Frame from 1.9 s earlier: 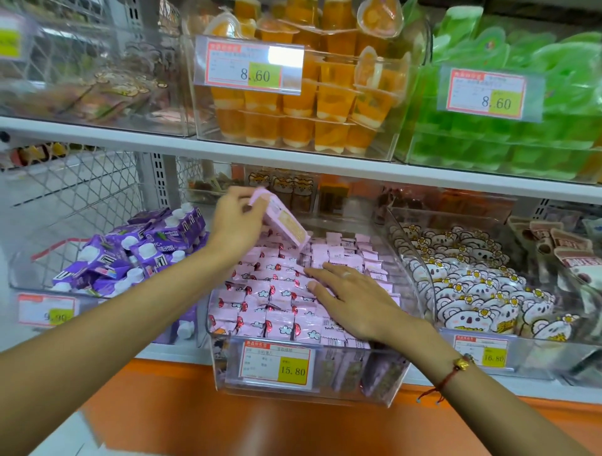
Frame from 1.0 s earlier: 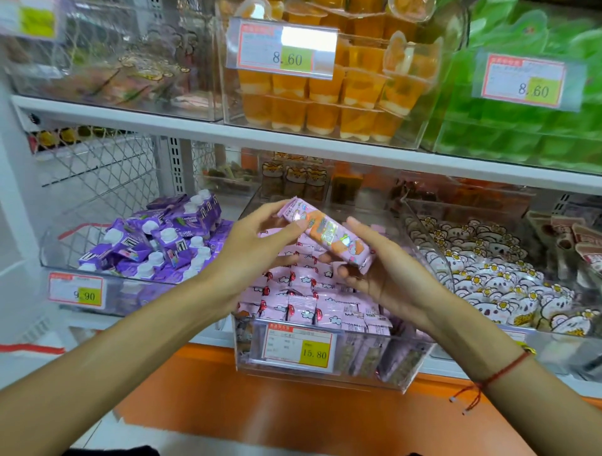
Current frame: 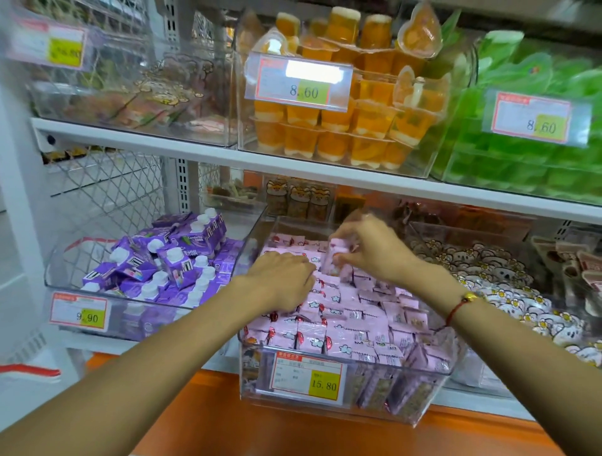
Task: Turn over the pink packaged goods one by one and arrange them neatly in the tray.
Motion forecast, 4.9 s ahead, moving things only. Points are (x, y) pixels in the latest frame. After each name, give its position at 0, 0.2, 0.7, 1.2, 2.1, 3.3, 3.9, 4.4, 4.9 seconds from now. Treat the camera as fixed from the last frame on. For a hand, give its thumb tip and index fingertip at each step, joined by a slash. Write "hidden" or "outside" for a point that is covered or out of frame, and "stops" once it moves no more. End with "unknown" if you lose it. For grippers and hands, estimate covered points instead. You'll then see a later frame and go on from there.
pink snack packet: hidden hidden hidden (327, 255) (330, 231) (344, 244) hidden hidden hidden
pink snack packet: hidden hidden hidden hidden hidden hidden hidden (327, 247) (327, 235)
left hand: (317, 269)/(311, 270) (316, 271)/(314, 271) (327, 251)/(328, 250) (333, 241)/(326, 243) (290, 207)/(300, 211) (302, 255)/(309, 257) (304, 249)/(318, 244) (327, 254)/(324, 247) (323, 217)/(323, 211)
right hand: (331, 257)/(329, 237) (328, 267)/(323, 270) (332, 280)/(324, 265) (330, 284)/(324, 267) (330, 233)/(329, 216) (342, 239)/(352, 226) (331, 261)/(323, 254) (331, 276)/(328, 261) (332, 279)/(328, 263)

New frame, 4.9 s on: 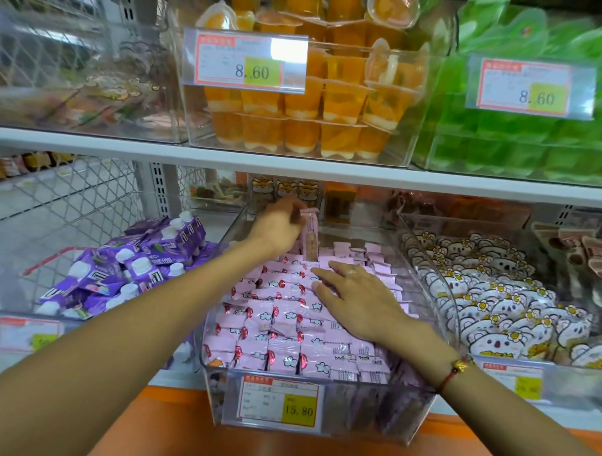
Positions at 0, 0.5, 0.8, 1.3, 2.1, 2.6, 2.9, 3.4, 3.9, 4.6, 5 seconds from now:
pink snack packet: (309, 234) (297, 236) (312, 238) (327, 233) hidden hidden hidden hidden hidden hidden hidden
left hand: (304, 215)/(304, 209) (260, 213)/(257, 212) (296, 241)/(290, 203) (260, 247)/(259, 214) (227, 284)/(235, 258) (227, 285)/(232, 262) (226, 284)/(232, 263) (228, 283)/(232, 266) (228, 279)/(232, 262) (228, 274)/(231, 261) (265, 273)/(258, 236)
right hand: (314, 283)/(311, 265) (291, 267)/(314, 205) (306, 246)/(305, 238) (339, 228)/(349, 220) (322, 247)/(311, 241) (310, 242)/(307, 240) (307, 247)/(311, 250) (314, 240)/(311, 240) (322, 228)/(322, 225) (327, 215)/(329, 205) (342, 227)/(330, 231)

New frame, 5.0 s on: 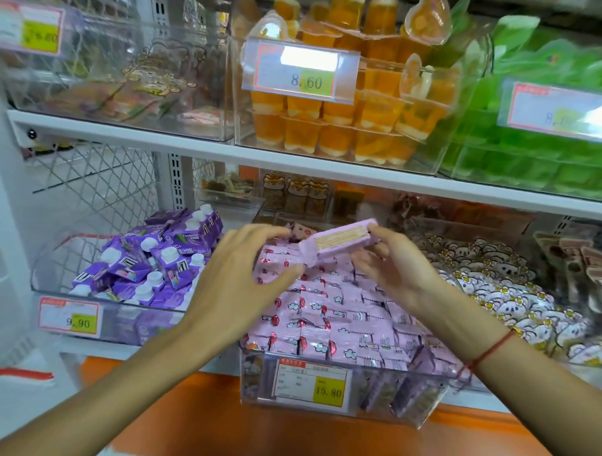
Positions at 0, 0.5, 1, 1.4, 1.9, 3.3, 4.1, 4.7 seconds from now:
pink snack packet: (339, 241) (318, 224) (353, 230) (341, 243) (339, 222) hidden hidden hidden
pink snack packet: (303, 231) (306, 231) (307, 231) (306, 232) (308, 215) hidden hidden hidden
pink snack packet: hidden hidden hidden hidden hidden (382, 356) (396, 324) (385, 291)
left hand: (300, 266)/(294, 232) (301, 223)/(309, 243) (300, 225)/(311, 217) (295, 242)/(301, 230) (317, 215)/(314, 196) (339, 243)/(336, 238) (349, 337)/(356, 319) (363, 288)/(350, 288)
right hand: (365, 227)/(353, 230) (366, 208)/(333, 225) (356, 239)/(369, 235) (335, 249)/(350, 258) (334, 226)/(341, 203) (368, 356)/(358, 334) (419, 280)/(412, 285) (437, 264)/(422, 264)

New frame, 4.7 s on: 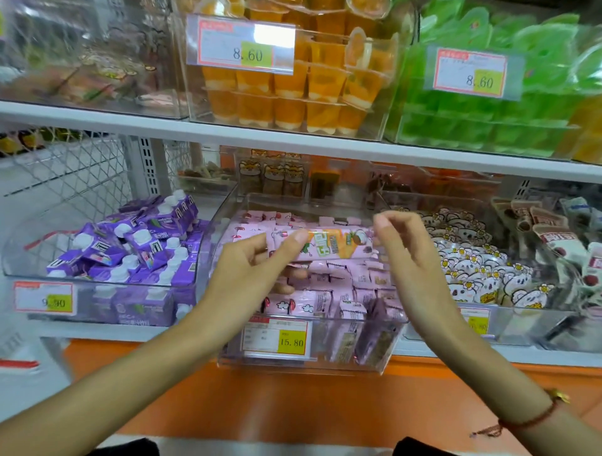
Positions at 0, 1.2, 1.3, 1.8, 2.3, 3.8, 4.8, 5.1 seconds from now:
pink snack packet: (329, 244) (330, 300) (324, 303) (317, 308) (324, 310) stops
pink snack packet: hidden hidden hidden hidden (330, 287) (323, 245) (335, 265) (321, 288)
left hand: (306, 240)/(305, 248) (302, 300)/(306, 290) (300, 300)/(304, 290) (300, 300)/(307, 286) (306, 300)/(314, 283) (281, 220)/(298, 249) (302, 296)/(305, 284) (302, 296)/(304, 285)
right hand: (375, 217)/(367, 221) (318, 310)/(315, 270) (317, 307)/(308, 270) (319, 310)/(327, 314) (317, 296)/(320, 282) (321, 256)/(321, 225) (330, 277)/(344, 247) (316, 285)/(307, 276)

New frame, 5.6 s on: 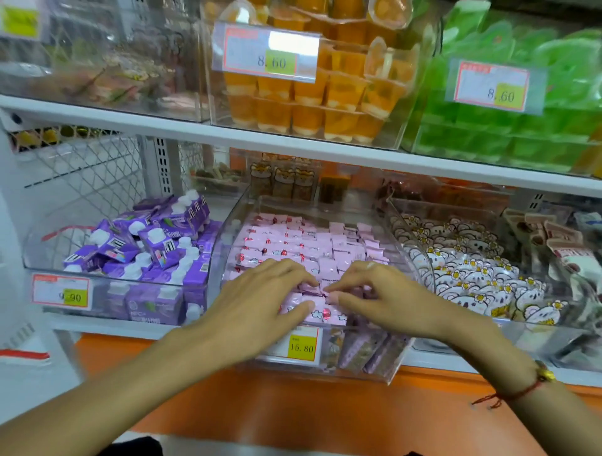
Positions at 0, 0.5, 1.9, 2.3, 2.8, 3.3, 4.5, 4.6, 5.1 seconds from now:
pink snack packet: hidden (334, 284) (328, 245) (352, 246) (330, 286) hidden hidden hidden hidden
pink snack packet: hidden hidden hidden hidden hidden hidden (331, 238) (325, 238) (367, 223)
left hand: (317, 300)/(323, 280) (321, 299)/(337, 273) (296, 226)/(312, 232) (313, 290)/(321, 268) (313, 291)/(319, 272) (321, 286)/(328, 267) (312, 248)/(312, 233) (304, 236)/(309, 242) (306, 253)/(314, 235)
right hand: (327, 294)/(321, 292) (322, 278)/(328, 283) (325, 257)/(319, 227) (353, 239)/(378, 203) (329, 276)/(321, 263) (330, 256)/(326, 250) (376, 227)/(361, 229) (373, 223)/(370, 205) (361, 218)/(371, 200)

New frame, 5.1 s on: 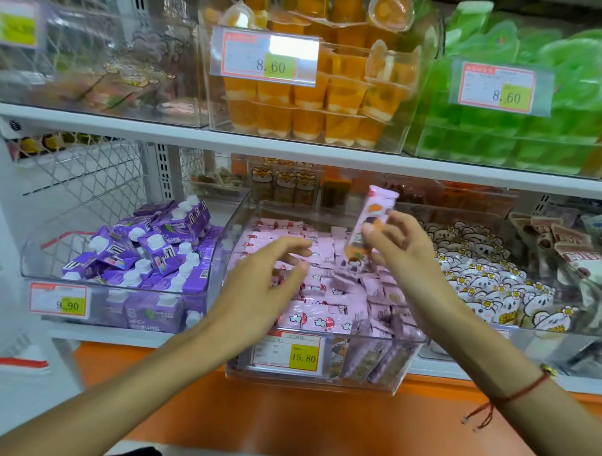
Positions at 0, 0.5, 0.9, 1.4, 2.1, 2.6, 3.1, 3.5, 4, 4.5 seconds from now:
pink snack packet: (370, 228) (349, 240) (333, 256) hidden hidden hidden hidden hidden hidden hidden
pink snack packet: hidden hidden hidden hidden hidden (358, 230) (327, 240) (345, 228) (332, 232) (328, 262)
left hand: (307, 259)/(315, 241) (318, 295)/(327, 281) (318, 295)/(327, 284) (322, 283)/(324, 274) (324, 267)/(313, 246) (338, 247)/(328, 209) (301, 215)/(308, 240) (296, 215)/(308, 221) (323, 286)/(323, 274) (323, 288)/(323, 277)
right hand: (364, 223)/(373, 205) (344, 238)/(344, 207) (330, 264)/(321, 246) (330, 263)/(325, 271) (326, 250)/(330, 256) (393, 211)/(382, 216) (318, 267)/(335, 201) (339, 248)/(344, 233) (327, 241)/(336, 217) (322, 263)/(323, 256)

